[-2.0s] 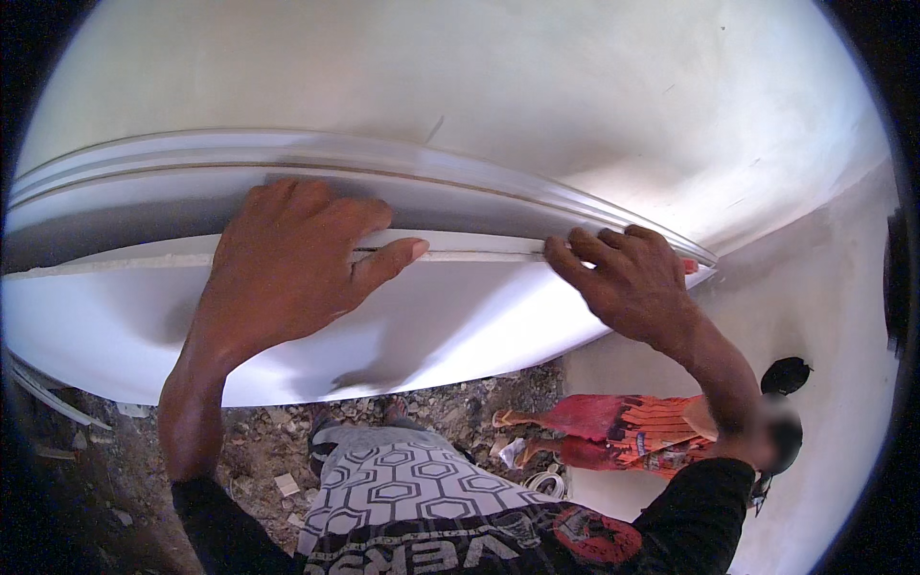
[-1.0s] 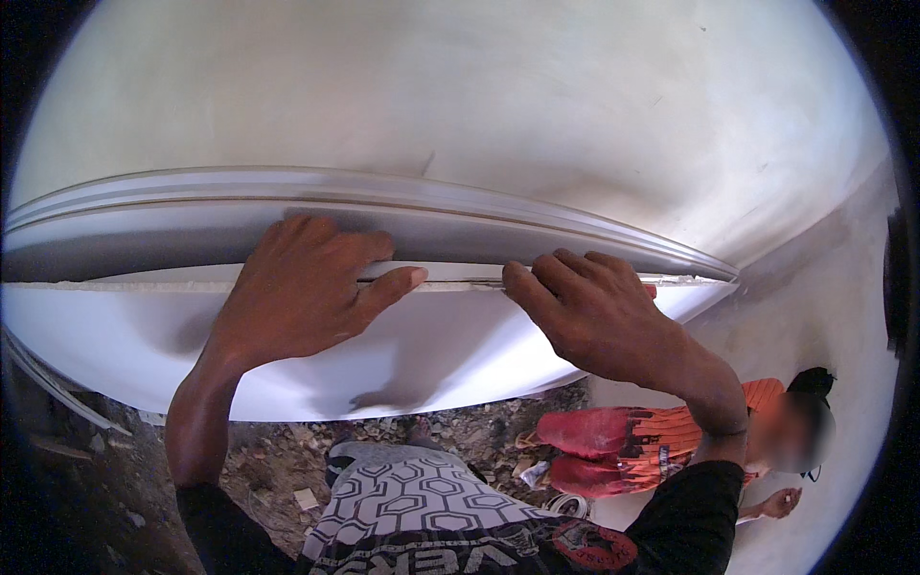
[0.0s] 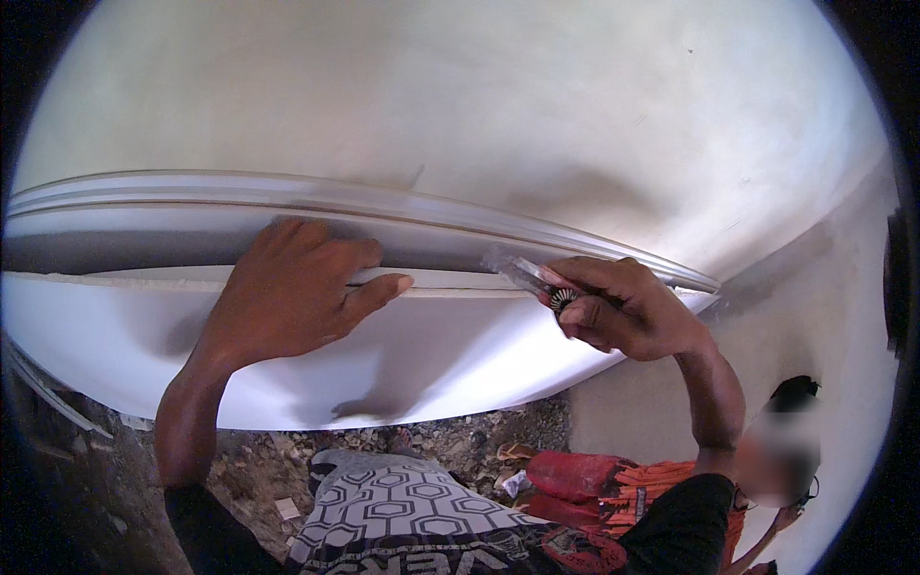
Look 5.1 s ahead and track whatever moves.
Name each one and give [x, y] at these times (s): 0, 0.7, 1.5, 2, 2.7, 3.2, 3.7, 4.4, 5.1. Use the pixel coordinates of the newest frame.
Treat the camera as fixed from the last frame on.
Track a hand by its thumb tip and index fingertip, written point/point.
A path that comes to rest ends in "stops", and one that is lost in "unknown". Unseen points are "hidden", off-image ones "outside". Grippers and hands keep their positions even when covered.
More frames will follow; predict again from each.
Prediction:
utility knife with red handle: [558, 293] [529, 300] [528, 303] [560, 304] [583, 308] [595, 311] [621, 320] [617, 326] [603, 315]
large white drywall sheet: [402, 352] [398, 354] [411, 348] [434, 342] [455, 343] [465, 347] [473, 353] [469, 350] [477, 347]
long narrow drywall strip: [438, 279] [437, 281] [444, 283] [464, 284] [483, 289] [488, 297] [495, 299] [489, 307] [499, 311]
left hand: [392, 292]/[359, 271] [398, 293]/[363, 275] [397, 301]/[358, 279] [387, 301]/[349, 272] [376, 300]/[334, 278] [368, 312]/[324, 294] [354, 312]/[313, 294] [325, 322]/[289, 284] [332, 322]/[292, 292]
right hand: [565, 320]/[536, 270] [559, 320]/[534, 275] [557, 319]/[544, 276] [581, 316]/[578, 282] [600, 323]/[598, 288] [611, 328]/[610, 294] [632, 335]/[638, 308] [628, 341]/[632, 315] [626, 336]/[622, 302]

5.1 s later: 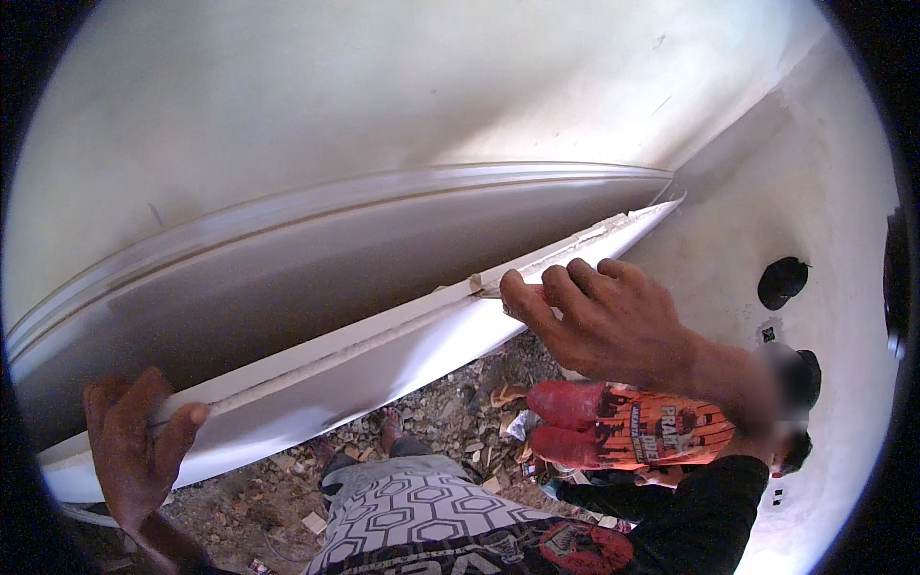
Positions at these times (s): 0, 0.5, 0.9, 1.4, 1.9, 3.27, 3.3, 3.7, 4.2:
utility knife with red handle: [506, 300] [550, 292] [547, 289] [588, 279] [635, 263] [581, 278] [583, 279] [444, 298] [482, 307]
large white drywall sheet: [359, 377] [383, 364] [381, 361] [378, 363] [404, 358] [261, 438] [260, 433] [402, 397] [535, 337]
long narrow drywall strip: [374, 323] [393, 326] [389, 324] [393, 325] [378, 285] [271, 249] [258, 253] hidden hidden
left hand: [193, 414]/[151, 398] [208, 427]/[163, 398] [189, 414]/[146, 390] [212, 407]/[164, 392] [176, 387]/[148, 355] [184, 434]/[174, 413] [183, 434]/[175, 414] [64, 397]/[81, 387] [409, 365]/[388, 323]
right hand: [547, 319]/[529, 278] [573, 306]/[559, 271] [575, 302]/[559, 266] [608, 294]/[592, 261] [647, 277]/[646, 248] [564, 288]/[570, 261] [566, 291]/[572, 265] [426, 316]/[445, 302] [471, 319]/[484, 313]

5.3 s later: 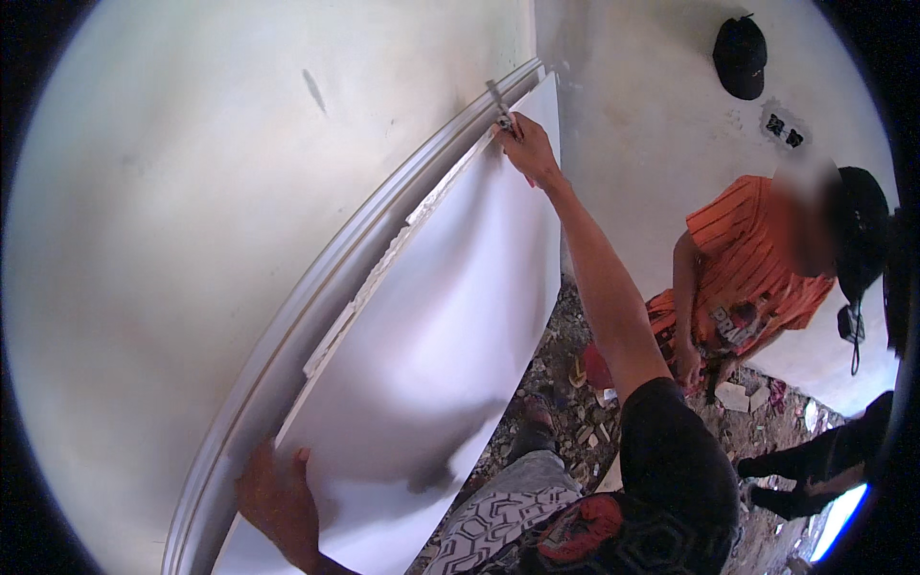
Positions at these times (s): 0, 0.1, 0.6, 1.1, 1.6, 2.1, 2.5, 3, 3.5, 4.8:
utility knife with red handle: [509, 124] [502, 122] [496, 138] [492, 129] [544, 118] [577, 116] [569, 108] [557, 102] stops
large white drywall sheet: [410, 367] [418, 353] [468, 283] [473, 272] [488, 248] [508, 238] [501, 240] stops
left hand: [300, 453]/[268, 446] [292, 459]/[262, 448] [469, 194]/[442, 174] [474, 132]/[467, 137] [508, 93]/[519, 114] [542, 102]/[529, 106] [533, 102]/[526, 102] [528, 103]/[520, 102] [527, 103]/[519, 102] [519, 85]/[509, 90]
right hand: [495, 131]/[503, 130] [492, 129]/[497, 124] [501, 147]/[493, 137] [489, 134]/[490, 129] [535, 120]/[532, 123] [559, 96]/[560, 107] [556, 95]/[559, 103] [545, 93]/[551, 98] [546, 97]/[554, 100] [542, 97]/[550, 106]

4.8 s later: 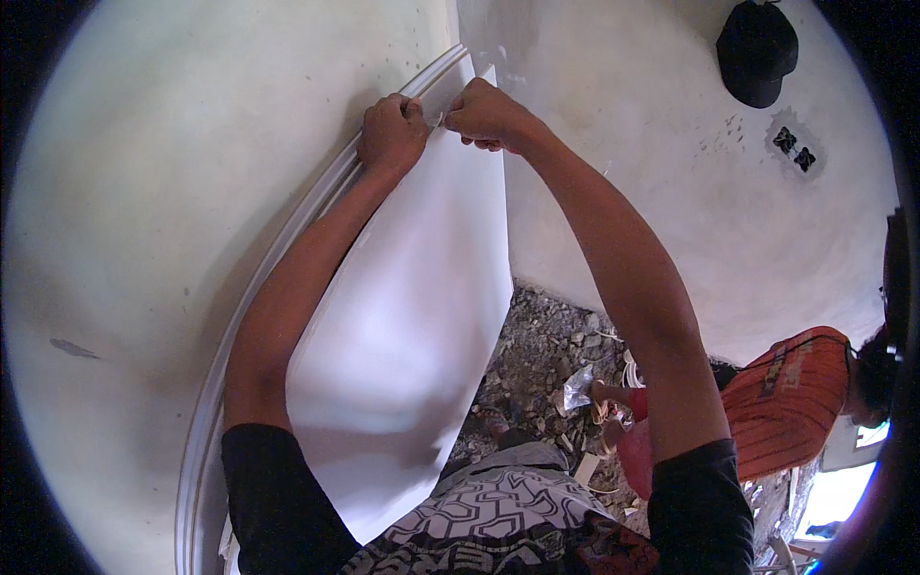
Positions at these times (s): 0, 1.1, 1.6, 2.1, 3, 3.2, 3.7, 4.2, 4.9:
utility knife with red handle: [474, 138] [483, 145] [465, 138] [460, 133] [485, 147] [468, 153] [463, 162] [457, 179] [435, 213]
large white drywall sheet: [395, 345] [381, 372] [359, 414] [372, 414] [390, 420] [388, 418] [388, 423] [385, 426] [388, 437]
left hand: [417, 104]/[407, 109] [402, 111]/[378, 133] [294, 378]/[266, 361] [311, 364]/[294, 355] [331, 363]/[316, 352] [325, 362]/[312, 361] [326, 364]/[312, 364] [319, 359]/[303, 352] [323, 363]/[306, 360]
right hand: [450, 121]/[463, 134] [447, 131]/[450, 136] [425, 130]/[442, 135] [434, 125]/[448, 138] [456, 138]/[468, 148] [444, 144]/[457, 157] [441, 151]/[454, 162] [437, 164]/[450, 175] [421, 206]/[437, 219]

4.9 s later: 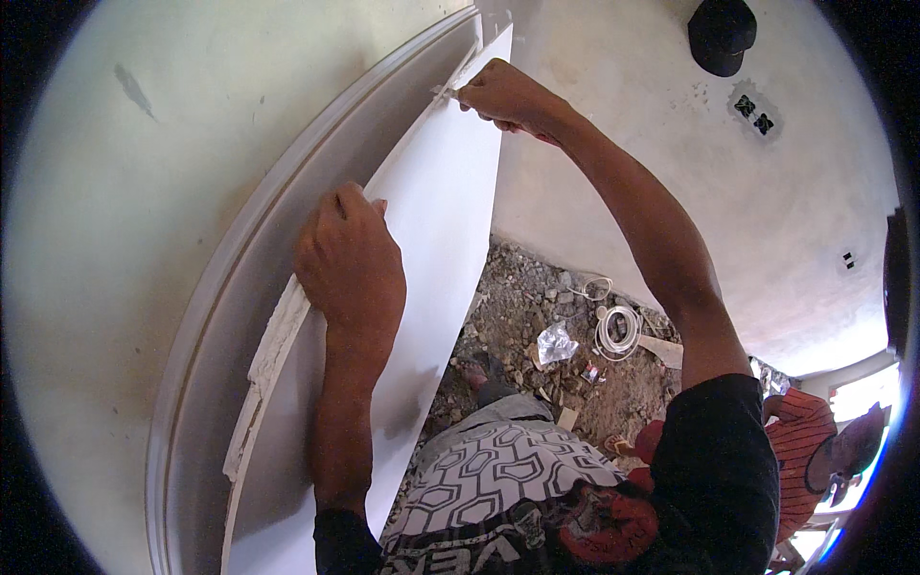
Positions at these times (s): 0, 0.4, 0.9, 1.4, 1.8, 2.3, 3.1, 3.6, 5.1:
utility knife with red handle: [471, 103] [466, 105] [472, 101] [459, 107] [454, 112] [470, 135] [460, 114] [500, 54] [469, 77]
large white drywall sheet: [402, 331] [406, 331] [404, 329] [403, 326] [402, 328] [409, 327] [397, 326] [403, 272] [401, 284]
left hand: [371, 203]/[351, 202] [370, 202]/[350, 202] [371, 201]/[353, 199] [372, 198]/[354, 200] [372, 200]/[354, 202] [384, 204]/[354, 191] [365, 203]/[337, 199] [343, 204]/[330, 217] [355, 203]/[343, 213]
right hand: [461, 96]/[471, 110] [457, 101]/[469, 115] [459, 91]/[473, 107] [440, 94]/[450, 108] [440, 99]/[449, 114] [443, 118]/[462, 139] [455, 102]/[476, 120] [495, 51]/[511, 62] [455, 70]/[476, 77]

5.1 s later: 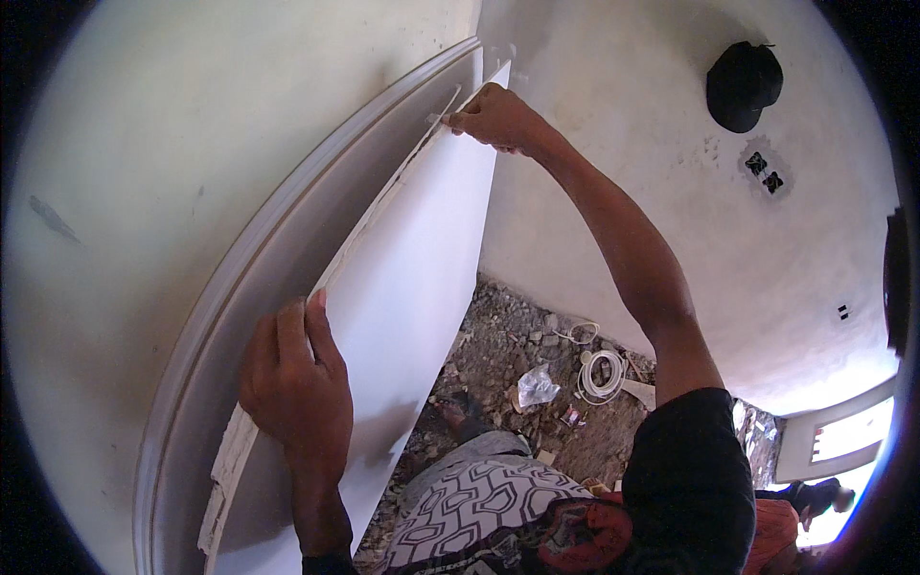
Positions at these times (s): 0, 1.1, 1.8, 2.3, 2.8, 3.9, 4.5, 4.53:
utility knife with red handle: [463, 126] [478, 119] [452, 141] [469, 139] [460, 139] [475, 138] [457, 144] [450, 151]
large white drywall sheet: [371, 359] [367, 371] [370, 381] [371, 388] [372, 385] [370, 386] [363, 384] [362, 383]
left hand: [314, 299]/[303, 307] [318, 295]/[305, 305] [326, 294]/[312, 309] [327, 294]/[311, 306] [327, 292]/[311, 305] [333, 298]/[314, 311] [326, 299]/[308, 312] [325, 299]/[308, 312]
right hand: [448, 117]/[471, 126] [452, 117]/[476, 131] [435, 134]/[459, 147] [452, 131]/[482, 142] [451, 129]/[472, 143] [453, 129]/[475, 149] [433, 144]/[456, 155] [430, 149]/[455, 161]

